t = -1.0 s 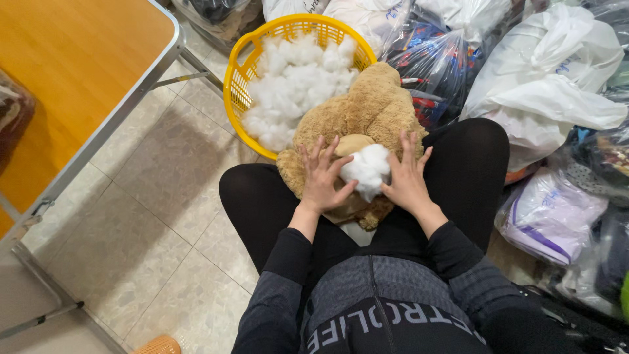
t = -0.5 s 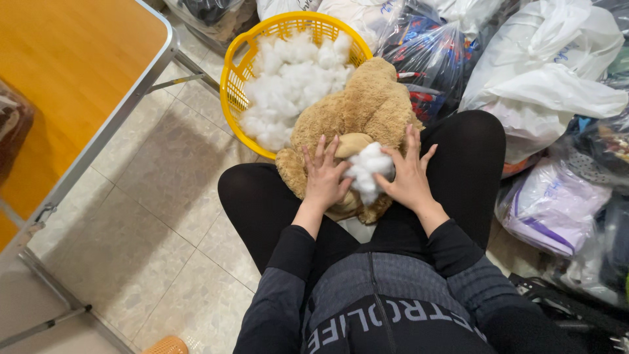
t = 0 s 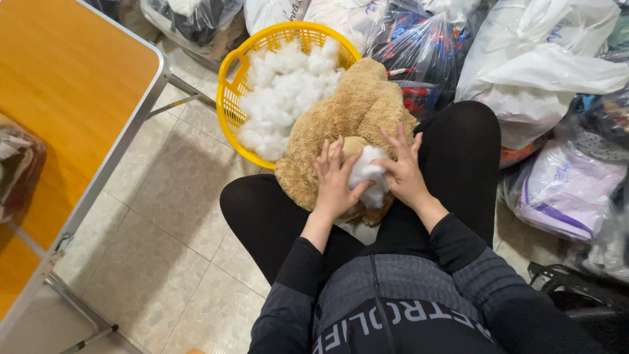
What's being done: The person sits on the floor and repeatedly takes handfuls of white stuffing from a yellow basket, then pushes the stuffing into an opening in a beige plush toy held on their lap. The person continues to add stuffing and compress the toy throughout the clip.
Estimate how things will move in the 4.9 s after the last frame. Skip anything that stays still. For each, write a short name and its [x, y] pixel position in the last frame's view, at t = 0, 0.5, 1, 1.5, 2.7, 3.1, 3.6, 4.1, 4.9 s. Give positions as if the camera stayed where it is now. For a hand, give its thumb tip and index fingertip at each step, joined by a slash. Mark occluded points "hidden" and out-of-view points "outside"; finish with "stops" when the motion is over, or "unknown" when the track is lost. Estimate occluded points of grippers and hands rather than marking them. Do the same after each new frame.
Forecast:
white stuffing clump: [365, 169] [316, 133] hidden hidden hidden hidden hidden hidden hidden
white stuffing clump: hidden hidden hidden [363, 173] [360, 180] [348, 169] [296, 139] hidden hidden
left hand: [371, 184]/[361, 155] [312, 139]/[307, 125] [285, 125]/[259, 111] [370, 182]/[364, 152] [356, 181]/[358, 171] [334, 162]/[342, 157] [291, 136]/[287, 134] [269, 99]/[245, 84] [326, 158]/[332, 146]
right hand: [384, 170]/[372, 166] [365, 180]/[370, 152] [367, 171]/[370, 158] [367, 173]/[367, 171] [372, 175]/[369, 173] [366, 188]/[375, 178] [367, 178]/[379, 173] [368, 177]/[377, 170] [369, 173]/[375, 172]

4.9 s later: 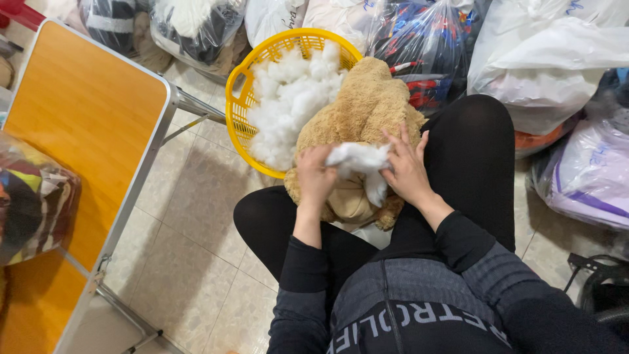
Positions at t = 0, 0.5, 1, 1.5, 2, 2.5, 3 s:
white stuffing clump: hidden [365, 160] [372, 164] [329, 150] hidden hidden hidden
left hand: [333, 159]/[337, 147] [260, 112]/[229, 114] [378, 185]/[377, 152] [340, 152]/[327, 145] [288, 117]/[249, 109] [370, 180]/[359, 158] [354, 174]/[351, 160]
right hand: [381, 169]/[387, 167] [377, 172]/[385, 165] [388, 166]/[386, 167] [363, 191]/[371, 160] [392, 174]/[369, 165] [383, 168]/[376, 166] [375, 166]/[376, 163]

